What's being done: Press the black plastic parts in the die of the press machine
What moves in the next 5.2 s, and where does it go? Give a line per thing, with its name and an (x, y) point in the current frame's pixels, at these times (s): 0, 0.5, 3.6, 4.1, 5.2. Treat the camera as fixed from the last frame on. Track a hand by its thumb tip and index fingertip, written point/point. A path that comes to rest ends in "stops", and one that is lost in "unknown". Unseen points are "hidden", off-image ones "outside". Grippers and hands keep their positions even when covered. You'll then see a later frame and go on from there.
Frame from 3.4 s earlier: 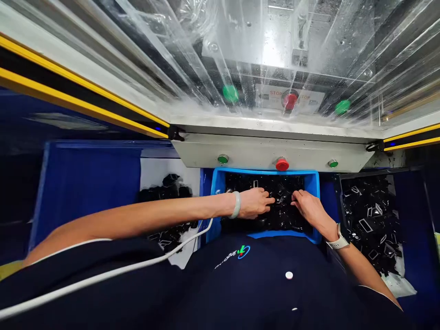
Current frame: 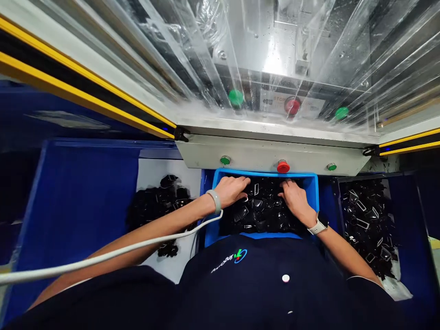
left hand: (244, 194)/(247, 187) (258, 194)/(261, 181) (278, 257)/(312, 271) (331, 223)/(340, 216) (334, 221)/(338, 212)
right hand: (282, 193)/(280, 189) (288, 184)/(291, 182) (337, 193)/(348, 184) (338, 192)/(348, 185) (355, 242)/(362, 231)

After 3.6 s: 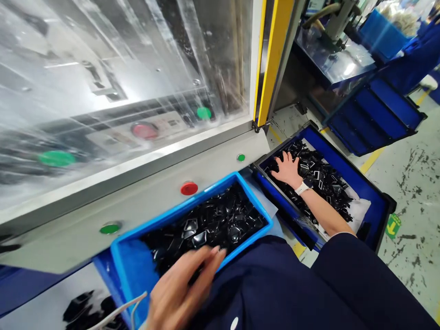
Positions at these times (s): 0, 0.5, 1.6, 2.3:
left hand: (206, 274)/(227, 260) (281, 198)/(283, 187) (281, 194)/(279, 186) (283, 195)/(279, 189)
right hand: (272, 171)/(277, 158) (273, 169)/(279, 158) (314, 197)/(313, 184) (318, 203)/(315, 189)

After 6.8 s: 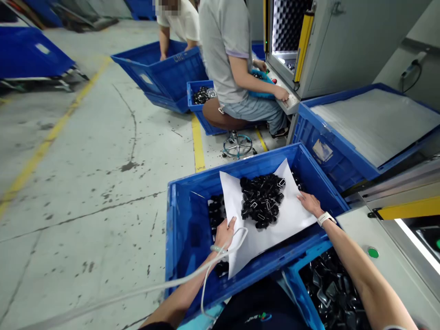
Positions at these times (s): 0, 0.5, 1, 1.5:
white paper sheet: (265, 225) (272, 225) (274, 230) (298, 234)
pile of black plastic parts: (262, 198) (274, 192) (286, 189) (367, 206)
left hand: (238, 215)/(238, 221) (242, 210)/(244, 210) (245, 208)/(244, 210) (270, 256)/(247, 266)
right hand: (298, 196)/(299, 193) (316, 198)/(317, 195) (341, 201)/(340, 196) outside

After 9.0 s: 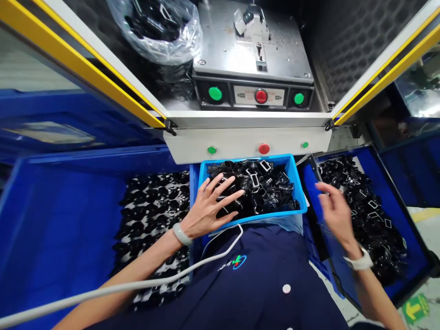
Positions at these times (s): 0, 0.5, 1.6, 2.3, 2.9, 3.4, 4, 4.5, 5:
pile of black plastic parts: (249, 186) (235, 183) (241, 184) (245, 185) (246, 188) stops
black plastic part: hidden hidden hidden hidden hidden (274, 172) (247, 146) (231, 135) (234, 146)
left hand: (234, 209)/(244, 192) (225, 205)/(226, 180) (220, 182)/(220, 162) (240, 175)/(247, 164) (217, 158)/(223, 151) (222, 159)/(229, 150) (249, 160)/(244, 122) (239, 145)/(232, 128) (242, 155)/(230, 140)
right hand: (325, 192)/(324, 184) (243, 182)/(247, 172) (276, 181)/(272, 174) (273, 188)/(266, 173) (272, 180)/(271, 172) (273, 174)/(270, 167) (241, 117)/(246, 128) (282, 173)/(278, 178) (279, 167)/(275, 168)

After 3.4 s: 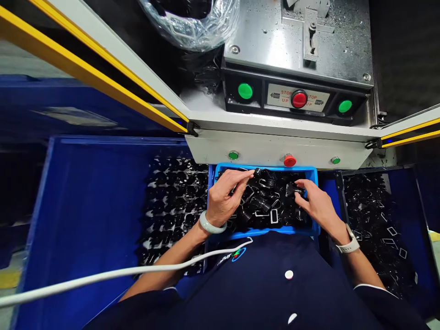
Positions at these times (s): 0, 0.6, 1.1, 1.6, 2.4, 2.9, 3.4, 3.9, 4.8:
black plastic part: (297, 191) (282, 182) (262, 160) (262, 167) (273, 142) (281, 124) outside hidden hidden
left hand: (247, 180)/(256, 173) (282, 201)/(282, 152) (270, 174)/(264, 150) (270, 181)/(258, 158) unknown
right hand: (295, 194)/(293, 183) (281, 147)/(280, 150) (303, 189)/(297, 192) (302, 184)/(297, 183) (271, 178)/(261, 176) (292, 144)/(278, 135) outside (363, 170)/(374, 151) (331, 165)/(326, 163)

